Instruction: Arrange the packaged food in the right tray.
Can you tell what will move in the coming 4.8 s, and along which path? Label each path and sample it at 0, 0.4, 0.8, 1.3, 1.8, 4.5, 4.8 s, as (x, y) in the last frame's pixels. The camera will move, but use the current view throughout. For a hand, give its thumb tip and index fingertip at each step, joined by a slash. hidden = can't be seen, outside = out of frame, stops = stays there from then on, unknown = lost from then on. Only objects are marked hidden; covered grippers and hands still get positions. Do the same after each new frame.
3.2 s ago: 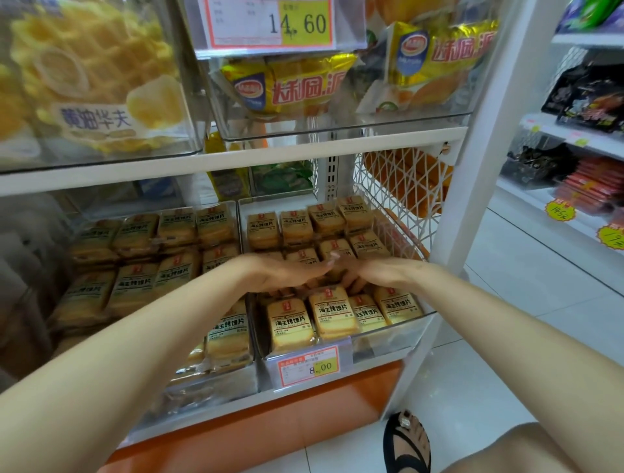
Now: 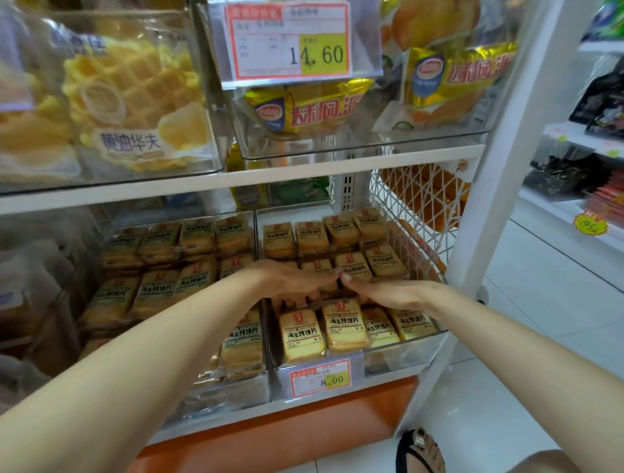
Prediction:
wrapped toasted bun slice packet: (301, 334) (301, 334) (300, 340) (299, 341) (301, 334) (294, 319) (294, 320)
wrapped toasted bun slice packet: (344, 325) (344, 325) (346, 325) (349, 325) (340, 324) (338, 312) (338, 316)
right hand: (342, 270)/(342, 283) (373, 250)/(374, 304) (372, 292)/(379, 348) (370, 291)/(373, 345) (348, 267)/(341, 293) (363, 291)/(385, 337) (351, 297)/(356, 287)

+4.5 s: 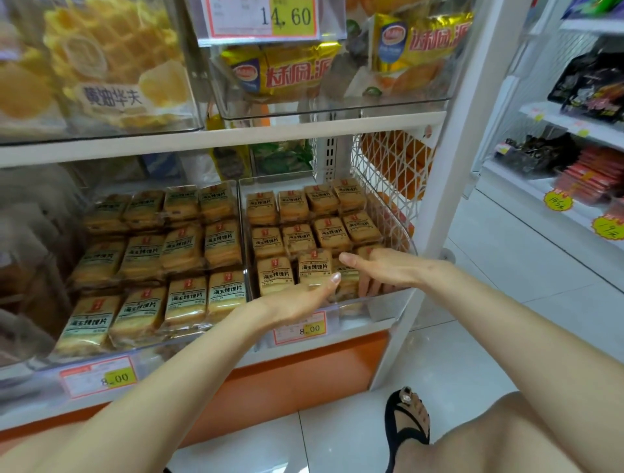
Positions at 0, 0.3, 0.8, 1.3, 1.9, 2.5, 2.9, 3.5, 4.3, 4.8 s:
left hand: (343, 275)/(338, 294) (341, 284)/(334, 295) (338, 293)/(317, 309) (341, 281)/(334, 297) (346, 275)/(340, 286) (327, 254)/(318, 252) (309, 289)/(314, 271) (298, 218)/(292, 188) (290, 226)/(277, 194) (297, 220)/(283, 187)
right hand: (339, 252)/(359, 294) (328, 258)/(334, 250) (328, 294)/(311, 258) (328, 260)/(321, 238) (333, 280)/(367, 298) (347, 236)/(338, 223) (342, 257)/(334, 232) (324, 210)/(316, 185) (339, 206)/(335, 183) (336, 215)/(331, 187)

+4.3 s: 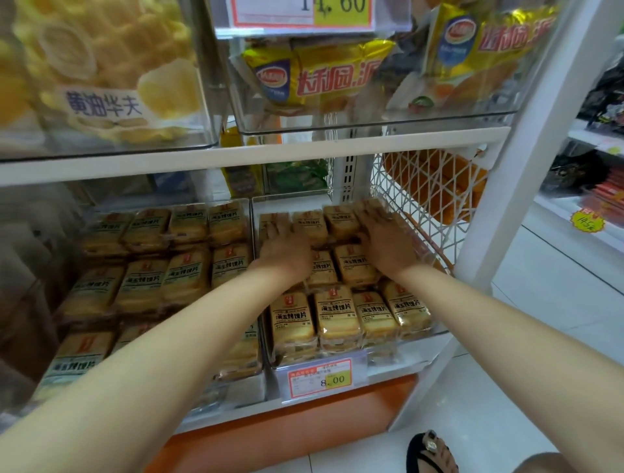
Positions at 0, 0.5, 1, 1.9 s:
left hand: (308, 251)/(294, 214) (317, 246)/(301, 207) (181, 320)/(163, 282) (196, 447)/(191, 381)
right hand: (362, 229)/(357, 203) (360, 239)/(353, 207) (322, 309)/(316, 266) (330, 402)/(320, 338)

